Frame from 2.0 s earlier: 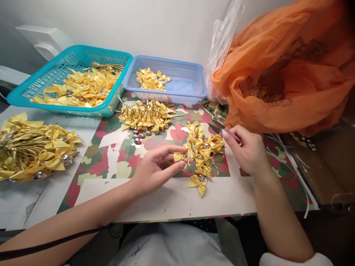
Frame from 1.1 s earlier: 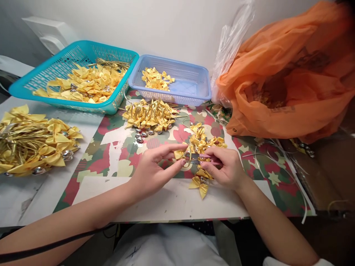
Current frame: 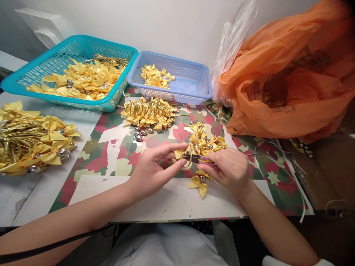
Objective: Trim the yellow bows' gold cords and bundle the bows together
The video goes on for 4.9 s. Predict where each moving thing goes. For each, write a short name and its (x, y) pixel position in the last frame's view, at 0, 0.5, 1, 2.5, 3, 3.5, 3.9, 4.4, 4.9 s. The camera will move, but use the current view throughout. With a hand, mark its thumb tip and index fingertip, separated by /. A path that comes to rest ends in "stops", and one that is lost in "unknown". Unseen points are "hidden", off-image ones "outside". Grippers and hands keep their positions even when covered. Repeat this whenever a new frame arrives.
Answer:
thread snips with pink handles: (199, 159) (199, 159) (199, 159) (199, 159) (200, 160) (199, 160) (201, 161) (208, 156) (213, 155)
left hand: (185, 160)/(188, 147) (184, 159)/(187, 147) (185, 160)/(188, 148) (186, 161)/(190, 149) (181, 155)/(187, 153) (179, 158)/(188, 153) (181, 157)/(188, 151) (183, 157)/(190, 144) (182, 158)/(188, 165)
right hand: (198, 167)/(206, 163) (197, 165)/(206, 163) (198, 164)/(206, 163) (199, 164)/(206, 163) (200, 164)/(208, 164) (200, 165)/(209, 166) (202, 164)/(209, 166) (210, 157)/(214, 163) (220, 157)/(214, 165)

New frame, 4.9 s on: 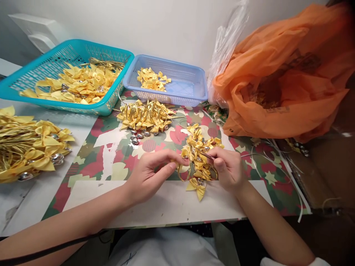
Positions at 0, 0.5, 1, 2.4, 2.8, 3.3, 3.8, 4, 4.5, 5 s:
thread snips with pink handles: (210, 157) (200, 160) (197, 160) (229, 150) (223, 152) (224, 151) (226, 152) (226, 153) (221, 169) (227, 161)
bunch of yellow bows with gold cords: (184, 158) (180, 156) (182, 158) (185, 162) (191, 167) (190, 167) stops
left hand: (178, 161)/(184, 168) (185, 161)/(180, 172) (183, 164)/(177, 175) (184, 170)/(179, 182) (191, 173)/(183, 184) (190, 173)/(182, 183) (187, 165)/(181, 180) (188, 167)/(185, 169) (181, 166)/(185, 171) (179, 167)/(184, 171)
right hand: (216, 160)/(211, 167) (207, 163)/(205, 170) (198, 161)/(203, 168) (206, 158)/(221, 161) (193, 162)/(217, 165) (194, 162)/(217, 164) (194, 162)/(218, 166) (195, 161)/(218, 167) (195, 164)/(215, 175) (197, 161)/(210, 167)

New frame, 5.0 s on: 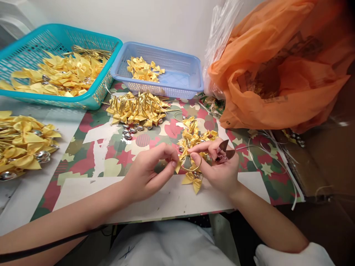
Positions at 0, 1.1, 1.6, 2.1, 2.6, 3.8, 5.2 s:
thread snips with pink handles: (223, 153) (234, 127) (225, 141) (230, 136) (236, 142) (215, 165) (212, 209)
bunch of yellow bows with gold cords: (183, 159) (166, 155) (167, 146) (179, 154) (179, 157) (175, 160) (169, 151)
yellow bow with bell and gold cord: (192, 182) (192, 182) (192, 182) (192, 182) (192, 182) (188, 178) (176, 168)
left hand: (173, 161)/(178, 165) (165, 146)/(178, 141) (179, 152)/(176, 128) (188, 164)/(191, 151) (186, 169)/(188, 160) (187, 169)/(182, 171) (184, 159)/(181, 154)
right hand: (192, 154)/(205, 161) (211, 131)/(231, 140) (196, 144)/(218, 152) (196, 150)/(214, 154) (202, 156)/(218, 159) (194, 176)/(214, 177) (187, 198)/(203, 196)

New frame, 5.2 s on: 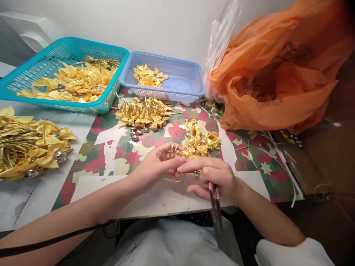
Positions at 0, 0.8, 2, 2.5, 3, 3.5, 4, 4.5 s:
thread snips with pink handles: (215, 201) (192, 154) (202, 152) (195, 156) (195, 156) (194, 156) (195, 157) (212, 146)
yellow bow with bell and gold cord: (180, 166) (180, 161) (180, 158) (179, 156) stops
left hand: (188, 158)/(184, 154) (183, 155)/(178, 152) (185, 152)/(178, 149) stops
right hand: (192, 191)/(206, 190) (193, 156)/(205, 165) (200, 153)/(213, 163) (193, 160)/(207, 161) (192, 160)/(206, 162) (191, 162)/(205, 161) (191, 162)/(205, 162) (203, 156)/(221, 158)

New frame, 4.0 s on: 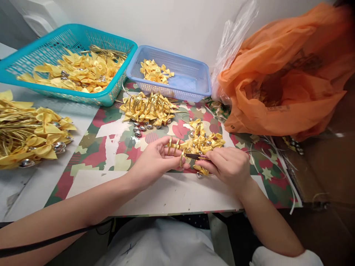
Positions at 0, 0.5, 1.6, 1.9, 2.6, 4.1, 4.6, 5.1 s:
thread snips with pink handles: (199, 157) (219, 147) (226, 139) (216, 163) (228, 147) (218, 149) (227, 146) (227, 157)
bunch of yellow bows with gold cords: (175, 146) (176, 147) (186, 148) (182, 145) (183, 148) (182, 146) (177, 146) (180, 149)
yellow bow with bell and gold cord: (184, 154) (185, 153) (191, 150) (187, 148) (183, 148) (188, 152) (179, 147) (180, 149)
left hand: (188, 161)/(182, 145) (190, 159)/(182, 146) (187, 145)/(178, 154) (180, 144)/(186, 143) (200, 166)/(201, 149) (188, 147)/(187, 147) (194, 161)/(192, 139) (199, 166)/(200, 154)
right hand: (195, 162)/(209, 163) (209, 157)/(227, 160) (208, 151)/(218, 155) (208, 177)/(227, 167) (211, 160)/(222, 161) (213, 163)/(229, 160) (215, 166)/(227, 164) (207, 167)/(224, 167)

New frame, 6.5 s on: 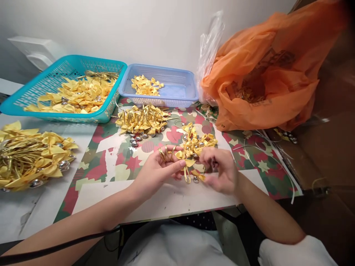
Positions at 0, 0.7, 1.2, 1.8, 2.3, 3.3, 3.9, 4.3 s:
thread snips with pink handles: (214, 164) (194, 163) (195, 160) (203, 152) (199, 161) (195, 166) stops
yellow bow with bell and gold cord: (187, 166) (185, 169) (184, 169) (182, 161) (182, 165) (180, 169) stops
left hand: (188, 161)/(183, 152) (189, 173)/(187, 162) (190, 171)/(186, 161) (181, 165)/(186, 155) (188, 170)/(189, 161) (188, 177)/(187, 168) stops
right hand: (199, 177)/(211, 172) (194, 165)/(208, 170) (197, 161)/(212, 168) (200, 157)/(215, 160) (198, 165)/(218, 166) (194, 169)/(211, 170) stops

